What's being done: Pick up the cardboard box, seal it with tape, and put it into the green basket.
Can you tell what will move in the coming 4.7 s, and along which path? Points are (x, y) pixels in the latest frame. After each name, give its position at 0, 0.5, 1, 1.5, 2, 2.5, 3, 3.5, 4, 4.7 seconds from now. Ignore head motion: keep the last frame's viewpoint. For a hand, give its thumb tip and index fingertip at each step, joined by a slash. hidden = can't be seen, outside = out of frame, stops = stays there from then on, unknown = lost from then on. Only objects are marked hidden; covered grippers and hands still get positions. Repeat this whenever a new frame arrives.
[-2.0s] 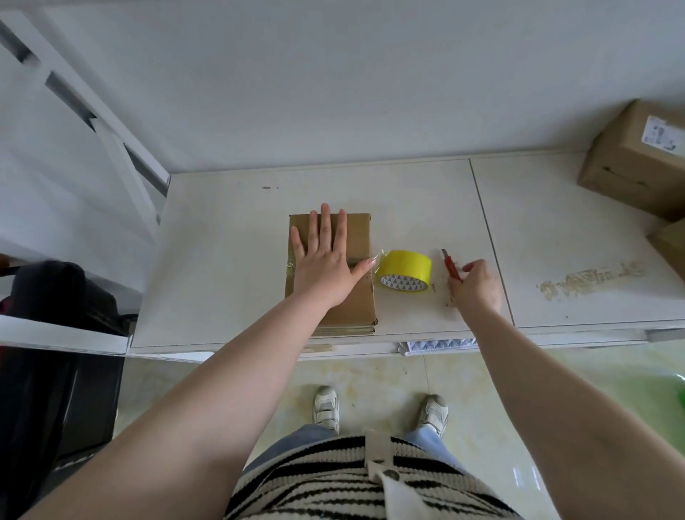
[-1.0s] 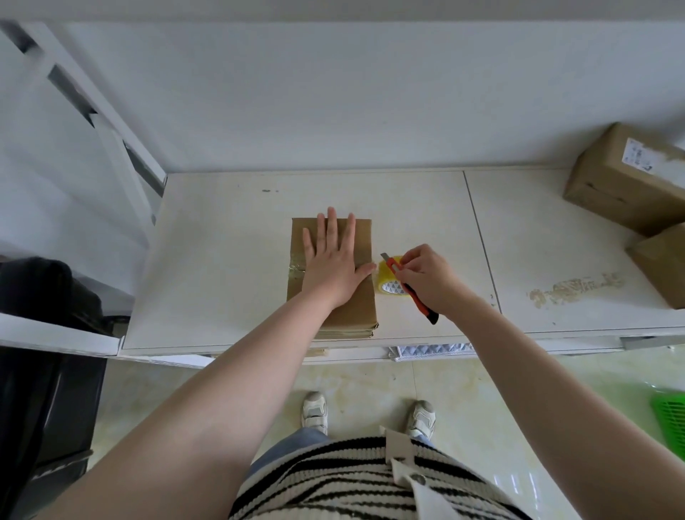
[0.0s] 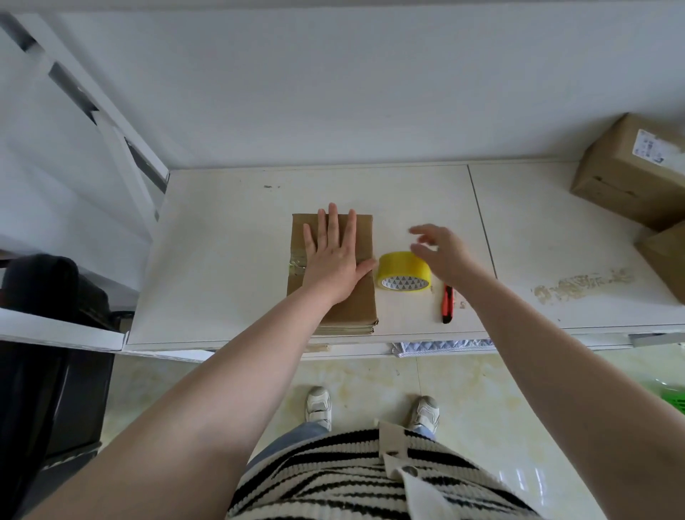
yellow tape roll: (404, 271) (404, 276) (405, 279) (429, 281) (426, 267) (416, 263) (426, 257) (425, 260) (422, 252) (438, 251)
left hand: (374, 257)/(350, 209) (374, 257)/(350, 209) (372, 255)/(348, 208) (397, 255)/(392, 229) (409, 240)/(406, 244) (405, 228)/(400, 232) (417, 222)/(408, 221) (419, 239)/(414, 226) (405, 226)/(400, 237) (411, 226)/(399, 231)
right hand: (414, 247)/(411, 232) (395, 267)/(378, 260) (386, 260)/(383, 263) (437, 266)/(424, 259) (419, 257)/(414, 240) (424, 256)/(430, 232) (426, 242)/(427, 235) (428, 245)/(429, 243) (419, 242)/(432, 210) (458, 245)/(449, 245)

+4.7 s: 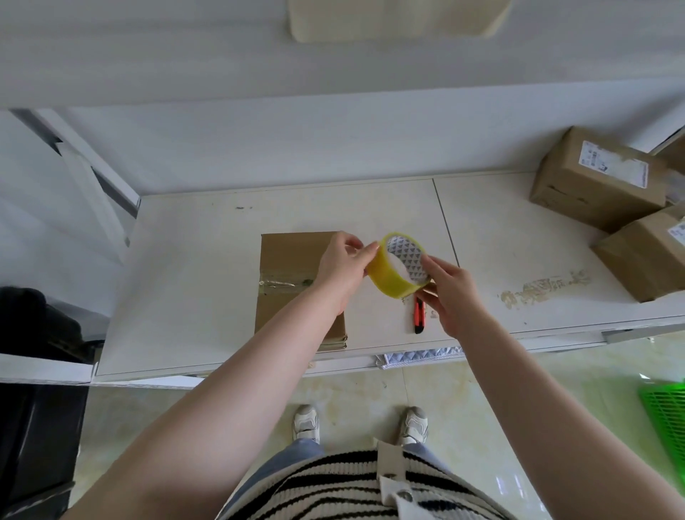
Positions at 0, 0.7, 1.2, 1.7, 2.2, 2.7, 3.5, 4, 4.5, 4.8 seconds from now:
cardboard box with torn label: (300, 288) (300, 288) (300, 288) (302, 288) (301, 288) (308, 288) (312, 284) (314, 278) (305, 287) (308, 286)
yellow tape roll: (399, 265) (397, 281) (411, 279) (404, 278) stops
red utility knife: (418, 308) (426, 288) (442, 298) stops
left hand: (374, 242)/(363, 247) (368, 271)/(364, 270) (388, 270)/(374, 259) (295, 280)/(267, 269) (294, 278)/(259, 262) (305, 275)/(265, 274) (308, 254)/(300, 264) (279, 259)/(300, 276) (302, 256)/(260, 230) (303, 256)/(279, 223)
right hand: (420, 258)/(412, 258) (428, 288)/(430, 284) (442, 264)/(439, 261) (332, 290)/(327, 278) (339, 281)/(332, 281) (343, 276)/(342, 281) (320, 259)/(321, 263) (340, 251)/(357, 241) (310, 265)/(332, 261) (321, 262)/(326, 269)

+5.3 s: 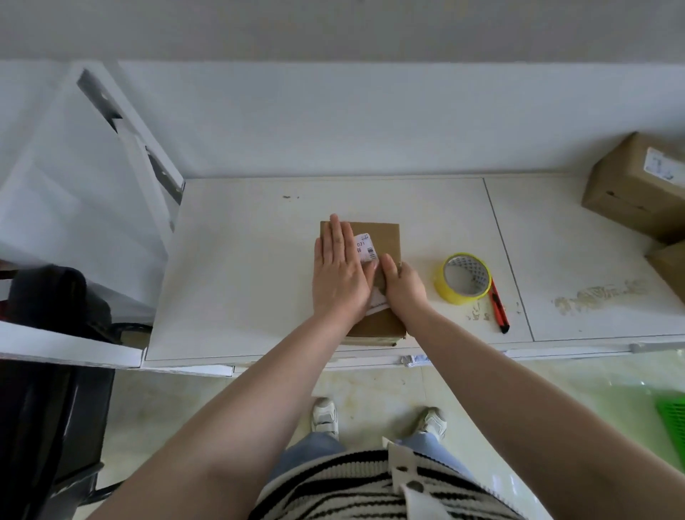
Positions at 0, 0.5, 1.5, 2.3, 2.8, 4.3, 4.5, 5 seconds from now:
cardboard box with torn label: (363, 282) (464, 265) outside outside outside outside outside outside
left hand: (372, 257)/(338, 220) (463, 249)/(432, 243) outside outside outside outside outside outside
right hand: (383, 254)/(381, 274) (507, 247)/(489, 273) outside outside outside outside outside outside

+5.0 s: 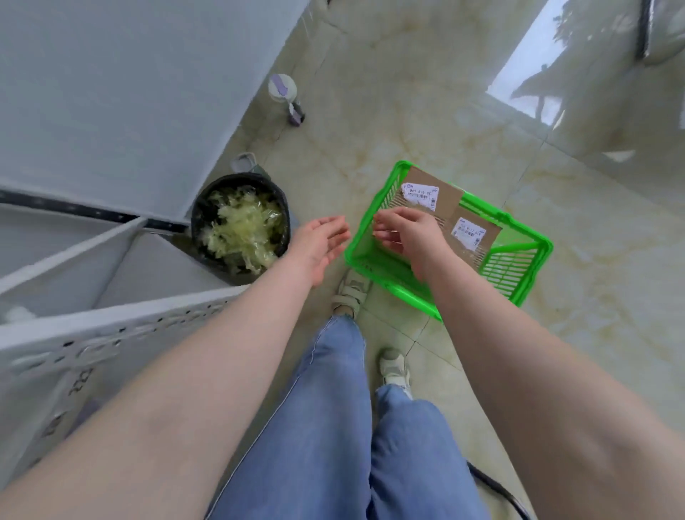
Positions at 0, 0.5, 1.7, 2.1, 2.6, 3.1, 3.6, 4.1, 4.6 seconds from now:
left hand: (343, 222)/(340, 220) outside outside unknown
right hand: (375, 218)/(376, 221) outside outside unknown

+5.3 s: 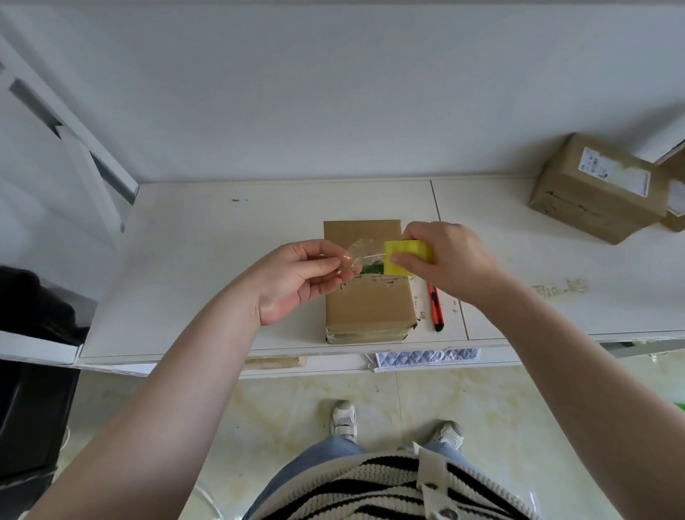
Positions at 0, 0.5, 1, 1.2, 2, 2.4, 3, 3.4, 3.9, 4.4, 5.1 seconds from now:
yellow tape roll: (409, 257) (408, 253) (410, 247) (409, 247) (411, 245) (407, 249) (416, 253) (405, 255) (428, 259) stops
left hand: (337, 265)/(346, 260) (352, 265)/(361, 259) (350, 273)/(346, 257) (344, 268)/(340, 255) (368, 244)/(377, 243) (373, 247)/(371, 244) (363, 231)/(373, 243) (349, 231)/(344, 245) (311, 252)/(311, 268) (320, 260)/(315, 274) (316, 262)/(319, 280)
right hand: (392, 254)/(409, 254) (372, 252)/(414, 251) (371, 251)/(412, 238) (373, 256)/(410, 242) (376, 245)/(420, 240) (376, 237)/(416, 246) (373, 235)/(420, 244) (375, 233)/(414, 247) (380, 232)/(422, 246) (387, 239)/(425, 249) (383, 248)/(422, 253)

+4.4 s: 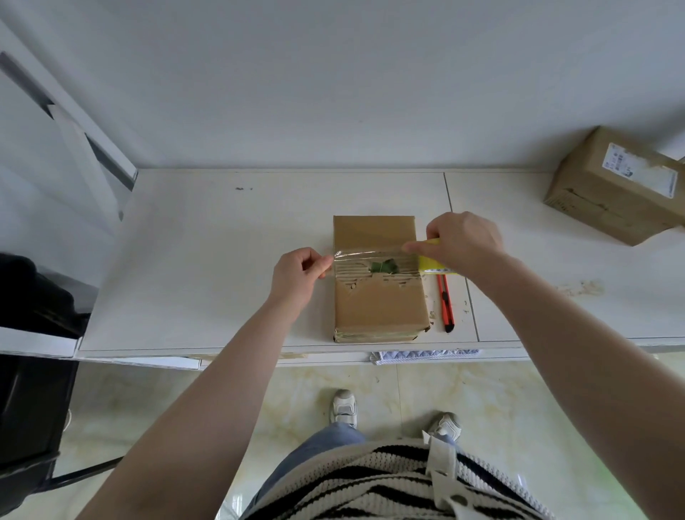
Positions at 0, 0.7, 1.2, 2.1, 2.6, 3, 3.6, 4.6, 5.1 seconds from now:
yellow tape roll: (439, 257) (438, 258) (438, 259) (443, 274) (441, 274) (441, 273) (441, 274) (431, 273) (430, 282)
cardboard box with hole: (379, 278) (379, 278) (379, 278) (379, 278) (379, 278) (379, 278) (380, 279) (364, 278) (353, 278)
left hand: (329, 257)/(324, 271) (326, 259)/(328, 277) (331, 256)/(327, 275) (334, 257)/(325, 289) (338, 260)/(324, 295) (386, 245)/(376, 215) (402, 244)/(397, 206) (397, 258)/(375, 212) (393, 270)/(371, 213)
right hand: (402, 238)/(441, 250) (397, 247)/(437, 253) (410, 238)/(442, 256) (402, 259)/(441, 267) (402, 259)/(438, 267) (403, 258)/(439, 267) (401, 258)/(437, 267) (419, 256)/(430, 272) (408, 266)/(430, 277)

